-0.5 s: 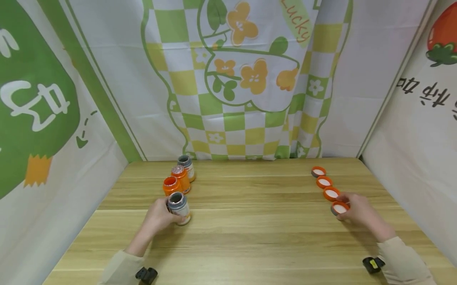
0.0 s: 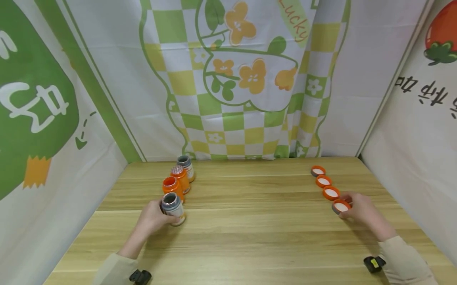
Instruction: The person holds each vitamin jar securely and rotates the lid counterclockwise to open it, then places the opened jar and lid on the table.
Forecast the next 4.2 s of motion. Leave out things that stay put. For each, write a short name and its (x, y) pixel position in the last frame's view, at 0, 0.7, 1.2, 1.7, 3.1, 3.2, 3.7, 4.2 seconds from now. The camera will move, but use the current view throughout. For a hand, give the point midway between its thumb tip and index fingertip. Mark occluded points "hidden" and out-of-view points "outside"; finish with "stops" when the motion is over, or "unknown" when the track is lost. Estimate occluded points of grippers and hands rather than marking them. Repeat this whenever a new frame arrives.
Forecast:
left hand: (171, 211) (167, 208) (165, 207) (164, 205) (166, 223) (167, 224) (178, 224) (191, 215)
right hand: (329, 205) (329, 205) (329, 205) (329, 204) (337, 218) (336, 218) (326, 218) (315, 214)

